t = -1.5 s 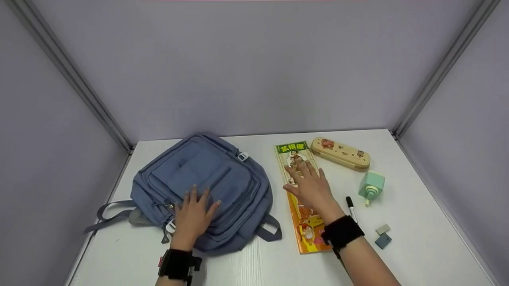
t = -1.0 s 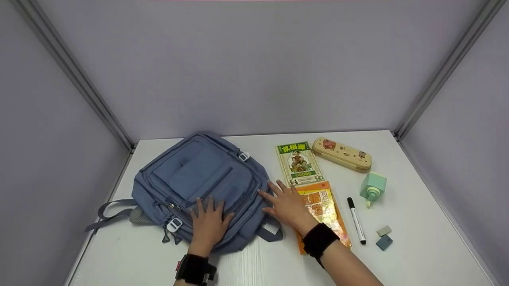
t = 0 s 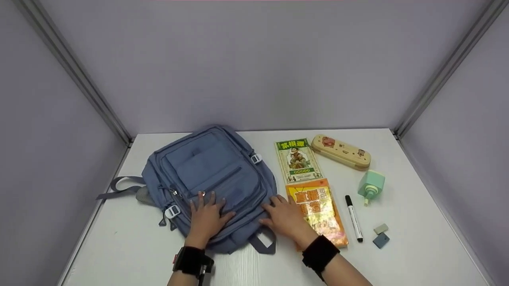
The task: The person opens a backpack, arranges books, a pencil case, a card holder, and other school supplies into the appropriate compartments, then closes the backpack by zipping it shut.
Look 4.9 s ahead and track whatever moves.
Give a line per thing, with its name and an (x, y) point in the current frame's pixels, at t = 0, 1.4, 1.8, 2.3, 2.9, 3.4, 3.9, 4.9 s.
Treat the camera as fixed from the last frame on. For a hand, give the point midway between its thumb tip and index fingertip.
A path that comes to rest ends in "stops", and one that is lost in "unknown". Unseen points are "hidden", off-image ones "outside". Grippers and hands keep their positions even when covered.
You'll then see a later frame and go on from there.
blue backpack: (211, 186) (232, 187) stops
left hand: (228, 207) (230, 211) (227, 209) (184, 197) (176, 193) (178, 196) (177, 202) (176, 222)
right hand: (260, 213) (261, 237) (261, 221) (246, 217) (242, 220) unknown

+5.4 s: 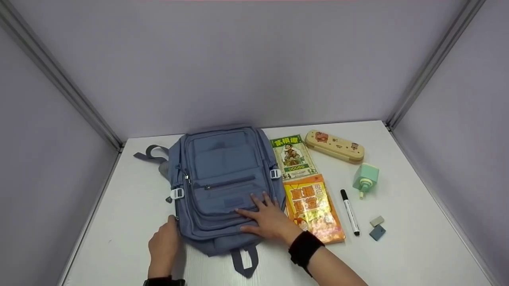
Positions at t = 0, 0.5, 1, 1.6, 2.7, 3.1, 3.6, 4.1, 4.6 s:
left hand: (173, 226) (175, 229) (190, 245) (206, 243) (216, 236) (220, 235) (219, 238) (212, 226) (210, 224)

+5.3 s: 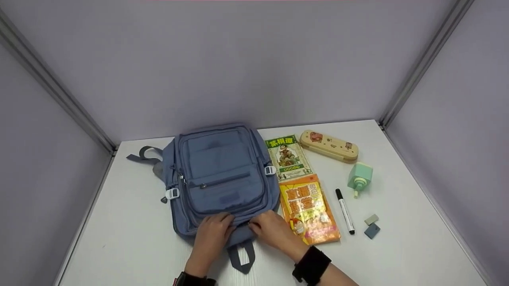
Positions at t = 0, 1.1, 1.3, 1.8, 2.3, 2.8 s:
left hand: (233, 222) (231, 214) (231, 209) (227, 206) (225, 206) (223, 198)
right hand: (251, 228) (275, 210) (278, 204) (284, 190) (279, 179) (276, 168)

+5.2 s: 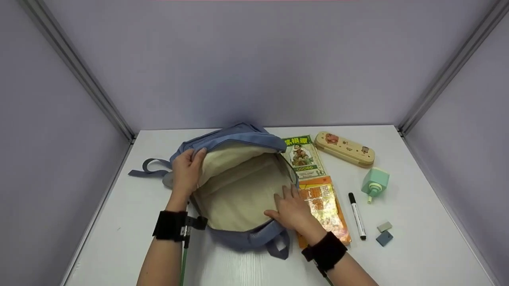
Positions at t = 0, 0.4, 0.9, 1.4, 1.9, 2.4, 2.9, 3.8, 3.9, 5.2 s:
orange book: (322, 211) (322, 211) (322, 211) (318, 212) (316, 213) (316, 214) (314, 213) (326, 206) (330, 194) (260, 192)
left hand: (198, 156) (193, 147) (194, 149) (192, 150) (192, 150) (193, 150) (193, 152) (194, 152) (193, 152) (196, 148)
right hand: (269, 204) (270, 215) (279, 203) (325, 223) (328, 232) (327, 236) (328, 227) (346, 204) (352, 196) (281, 195)

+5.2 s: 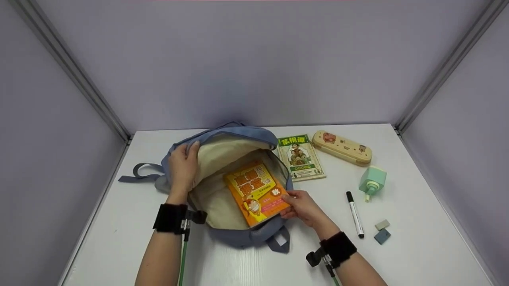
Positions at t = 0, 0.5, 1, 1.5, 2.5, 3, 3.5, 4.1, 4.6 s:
orange book: (258, 192) (255, 189) (250, 185) (244, 182) (231, 172) stops
green and cream book: (301, 156) (301, 156) (301, 156) (301, 156) (301, 156) (300, 158) (304, 169) (308, 183) (308, 183)
right hand: (280, 195) (277, 192) (275, 188) (269, 186) (294, 170) (301, 183) (307, 197) (311, 210) (322, 203)

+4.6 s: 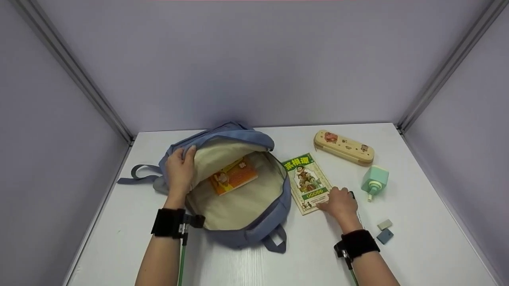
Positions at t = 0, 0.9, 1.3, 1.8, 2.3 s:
green and cream book: (309, 183) (310, 182) (312, 181) (327, 181) (329, 179)
right hand: (324, 204) (327, 199) (334, 186) (355, 183) (360, 182)

